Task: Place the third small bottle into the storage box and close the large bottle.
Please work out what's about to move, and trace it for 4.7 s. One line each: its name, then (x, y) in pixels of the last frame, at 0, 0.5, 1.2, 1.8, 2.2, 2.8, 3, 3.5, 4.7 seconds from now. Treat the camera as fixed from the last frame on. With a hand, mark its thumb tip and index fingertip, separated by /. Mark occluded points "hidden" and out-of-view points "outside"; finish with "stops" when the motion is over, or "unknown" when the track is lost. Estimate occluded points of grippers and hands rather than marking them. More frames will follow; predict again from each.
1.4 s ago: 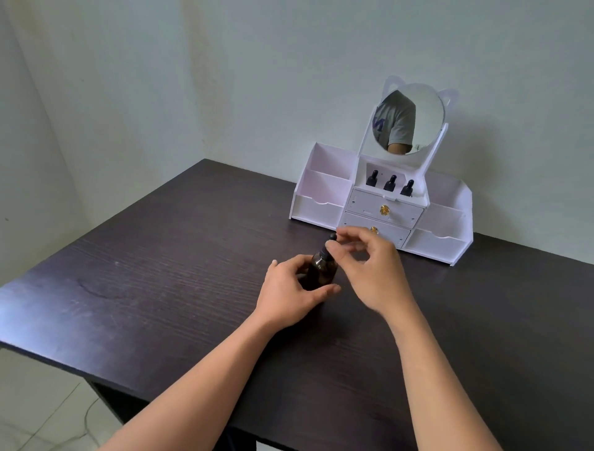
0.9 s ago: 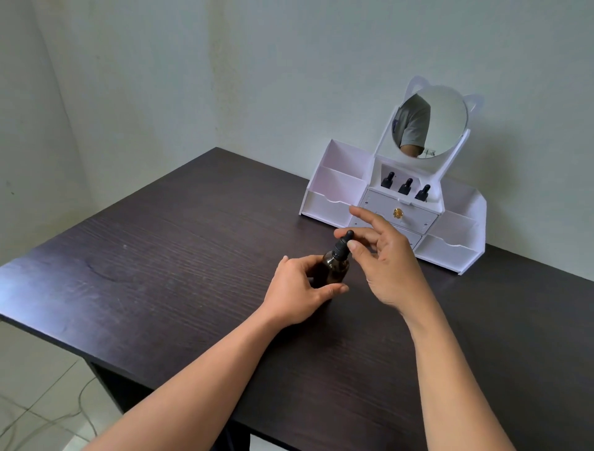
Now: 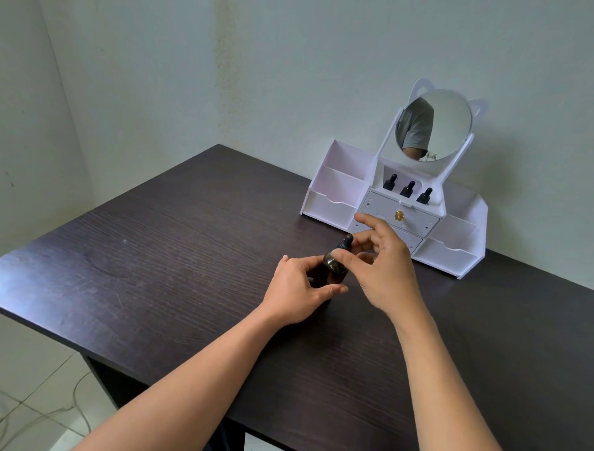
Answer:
left hand: (346, 283)/(336, 258) (348, 282)/(338, 256) (348, 281)/(340, 261) (351, 285)/(347, 269) (353, 285)/(347, 268) (352, 284)/(348, 266) (351, 282)/(346, 263) (351, 282)/(347, 263) (343, 293)/(331, 263)
right hand: (333, 251)/(353, 213) (343, 249)/(364, 205) (338, 250)/(360, 204) (338, 250)/(369, 207) (338, 249)/(371, 209) (342, 249)/(370, 204) (349, 250)/(360, 211) (346, 255)/(353, 210) (329, 270)/(344, 249)

